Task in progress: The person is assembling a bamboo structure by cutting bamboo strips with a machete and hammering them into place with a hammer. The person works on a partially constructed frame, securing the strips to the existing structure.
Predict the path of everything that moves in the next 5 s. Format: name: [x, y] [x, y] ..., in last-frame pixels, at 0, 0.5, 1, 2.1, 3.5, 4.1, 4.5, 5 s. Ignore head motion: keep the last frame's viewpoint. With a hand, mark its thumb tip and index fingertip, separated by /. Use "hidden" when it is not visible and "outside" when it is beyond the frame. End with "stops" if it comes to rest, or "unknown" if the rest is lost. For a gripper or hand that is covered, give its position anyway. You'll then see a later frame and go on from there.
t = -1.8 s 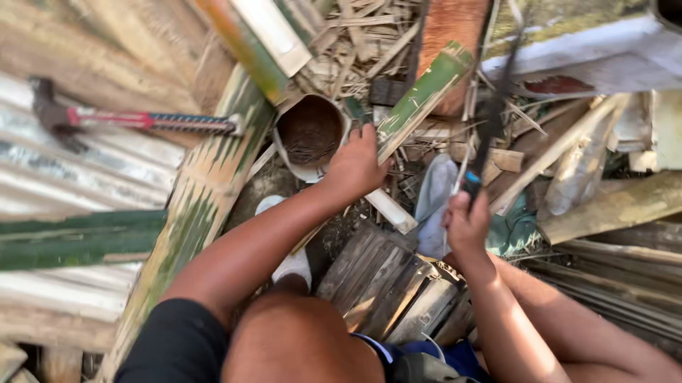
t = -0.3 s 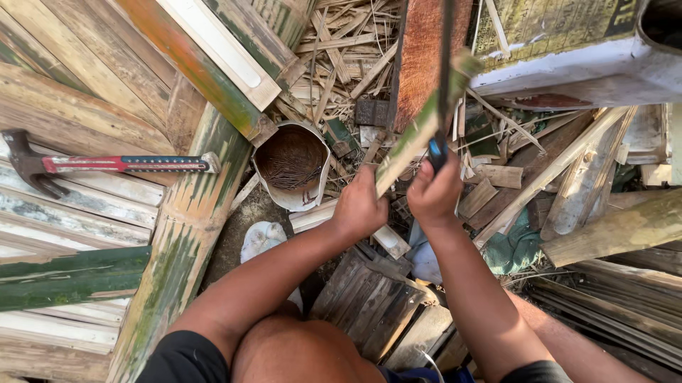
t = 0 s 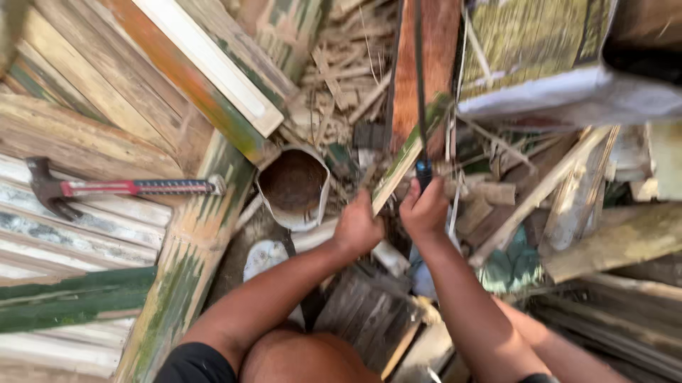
machete with black and blue handle: [421, 94] [421, 92] [411, 103] [322, 238] outside stops
claw hammer with red handle: [119, 187] [119, 187] [119, 187] [119, 187] [119, 187] [157, 214] [192, 287] [205, 321]
narrow green bamboo strip: [386, 189] [387, 169] [374, 196] [144, 231] [137, 271] [137, 271] [137, 271] [148, 281]
left hand: [371, 218]/[365, 191] [379, 202]/[373, 190] [375, 204]/[363, 179] [135, 249]/[103, 236] [259, 346]/[259, 340] [255, 371]/[258, 364] outside [170, 302]/[163, 301]
right hand: [414, 184]/[425, 182] [419, 167]/[432, 168] [415, 167]/[422, 155] [436, 175]/[449, 166] [329, 206]/[318, 193] [202, 240]/[189, 222] [214, 311]/[231, 294] [223, 331]/[243, 323]

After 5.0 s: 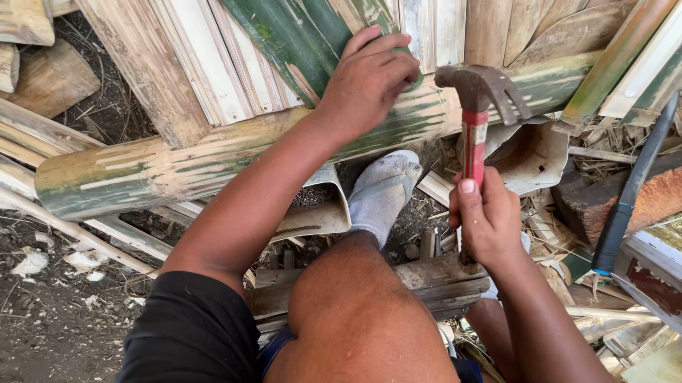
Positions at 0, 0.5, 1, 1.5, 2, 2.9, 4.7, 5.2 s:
claw hammer with red handle: [474, 154] [472, 159] [462, 154] [469, 148] [457, 141] [466, 139] [458, 122] [483, 148]
narrow green bamboo strip: [375, 15] [385, 18] [389, 19] [392, 16] [388, 14] outside outside outside
left hand: [409, 78]/[416, 71] [411, 82]/[410, 80] [412, 84]/[412, 80] [412, 77]/[410, 75] [407, 74]/[407, 74] [397, 74]/[398, 70] [384, 18]/outside outside
right hand: [465, 177]/[457, 182] [456, 181]/[450, 183] [449, 177]/[453, 182] [454, 171]/[455, 179] [445, 161]/[450, 171] [457, 153]/[466, 170] [454, 145]/[465, 145] [458, 155]/[466, 155]

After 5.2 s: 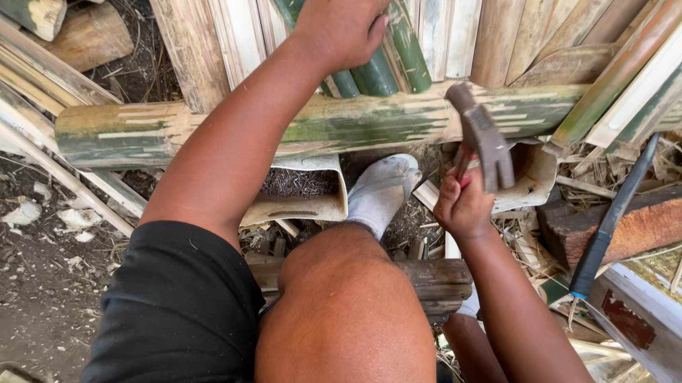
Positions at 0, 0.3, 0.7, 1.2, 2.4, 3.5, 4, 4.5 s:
claw hammer with red handle: [467, 165] [466, 166] [466, 174] [483, 146] outside outside [410, 9] outside
narrow green bamboo strip: [401, 27] [403, 26] [388, 35] [409, 38] [409, 38] [410, 31] hidden hidden
left hand: [382, 24]/outside [376, 19]/outside [365, 44]/[385, 11] [317, 208]/[327, 193] outside outside unknown
right hand: [443, 171]/[450, 172] [447, 170]/[450, 166] [454, 184]/[459, 185] [468, 162]/[468, 173] [394, 2]/[404, 37] outside/[400, 30] [402, 20]/[398, 52] outside/[404, 12]

